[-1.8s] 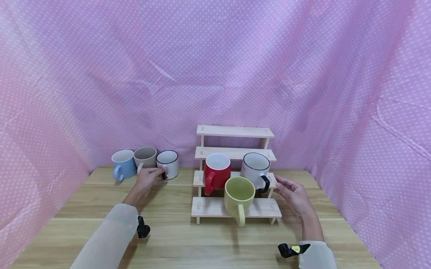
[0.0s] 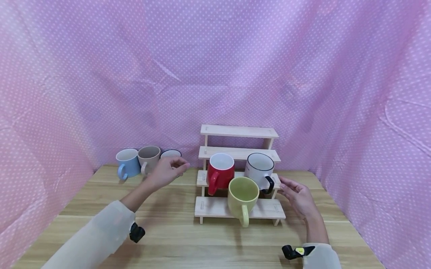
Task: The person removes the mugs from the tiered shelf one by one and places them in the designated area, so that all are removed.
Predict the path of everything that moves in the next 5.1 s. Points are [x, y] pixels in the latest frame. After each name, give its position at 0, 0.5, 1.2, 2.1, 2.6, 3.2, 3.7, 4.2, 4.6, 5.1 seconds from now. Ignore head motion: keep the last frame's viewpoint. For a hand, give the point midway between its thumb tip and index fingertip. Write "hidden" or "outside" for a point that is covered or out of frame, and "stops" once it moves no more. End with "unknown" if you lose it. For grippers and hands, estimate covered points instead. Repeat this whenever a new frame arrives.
red mug with white inside: [221, 171] [221, 171] [221, 171] [220, 170] [219, 170] [216, 168] [201, 162] [172, 156] [149, 158] [127, 165]
left hand: [187, 167] [201, 178] [210, 183] [212, 180] [210, 180] [205, 178] [188, 172] [161, 169] [138, 169] [115, 177]

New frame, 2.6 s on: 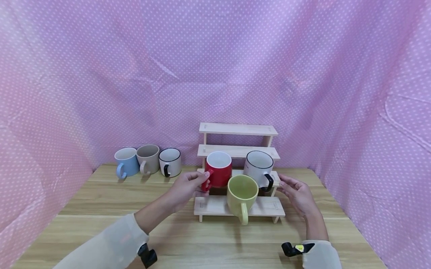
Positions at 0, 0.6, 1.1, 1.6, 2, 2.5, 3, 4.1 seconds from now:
red mug with white inside: [218, 169] [214, 167] [199, 161] [170, 155] [147, 157] [126, 165] [117, 177] [111, 185]
left hand: [209, 179] [204, 177] [187, 171] [159, 168] [136, 169] [113, 177] [104, 188] [92, 197]

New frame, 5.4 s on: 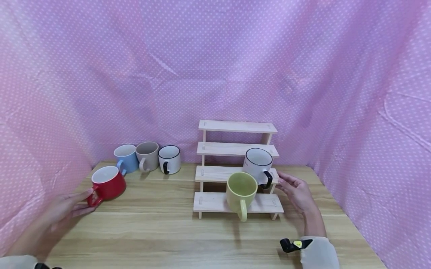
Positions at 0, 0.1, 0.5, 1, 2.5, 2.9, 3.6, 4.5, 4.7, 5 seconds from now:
left hand: [89, 196] [88, 197] [88, 197] [82, 188] [146, 155] [169, 156] [202, 161] [247, 173] [255, 176] [264, 180]

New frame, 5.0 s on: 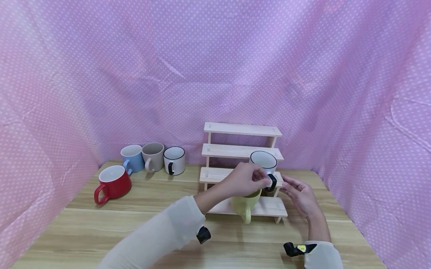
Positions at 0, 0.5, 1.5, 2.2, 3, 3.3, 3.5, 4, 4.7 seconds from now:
large white mug with black rim and handle: [263, 164] [263, 164] [264, 166] [266, 167] [266, 166] [268, 167] [268, 166] [273, 165] [280, 155]
left hand: [268, 183] [272, 188] [281, 182] [288, 184] [290, 183] [289, 182] [289, 179] [290, 178] [291, 170]

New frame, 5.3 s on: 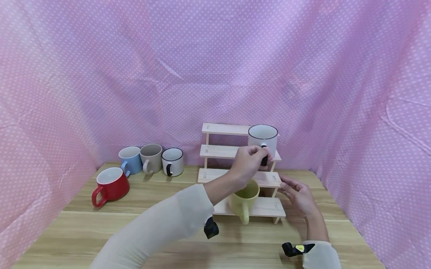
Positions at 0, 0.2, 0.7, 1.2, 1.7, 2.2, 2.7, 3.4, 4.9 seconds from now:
large white mug with black rim and handle: [263, 140] [253, 136] [225, 132] [194, 133] [163, 141] [151, 160] [147, 178] [142, 180] [139, 180]
left hand: [270, 154] [258, 149] [228, 144] [192, 143] [161, 152] [144, 172] [138, 190] [128, 191] [123, 194]

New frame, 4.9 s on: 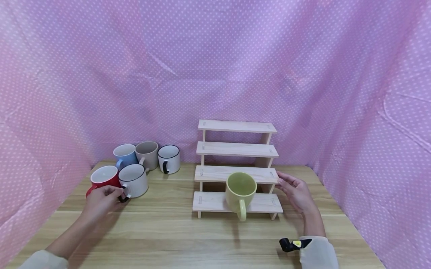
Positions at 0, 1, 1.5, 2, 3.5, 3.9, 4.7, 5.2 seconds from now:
left hand: [119, 193] [156, 177] [186, 184] [213, 200] [237, 223] [233, 217] [219, 202] [215, 196]

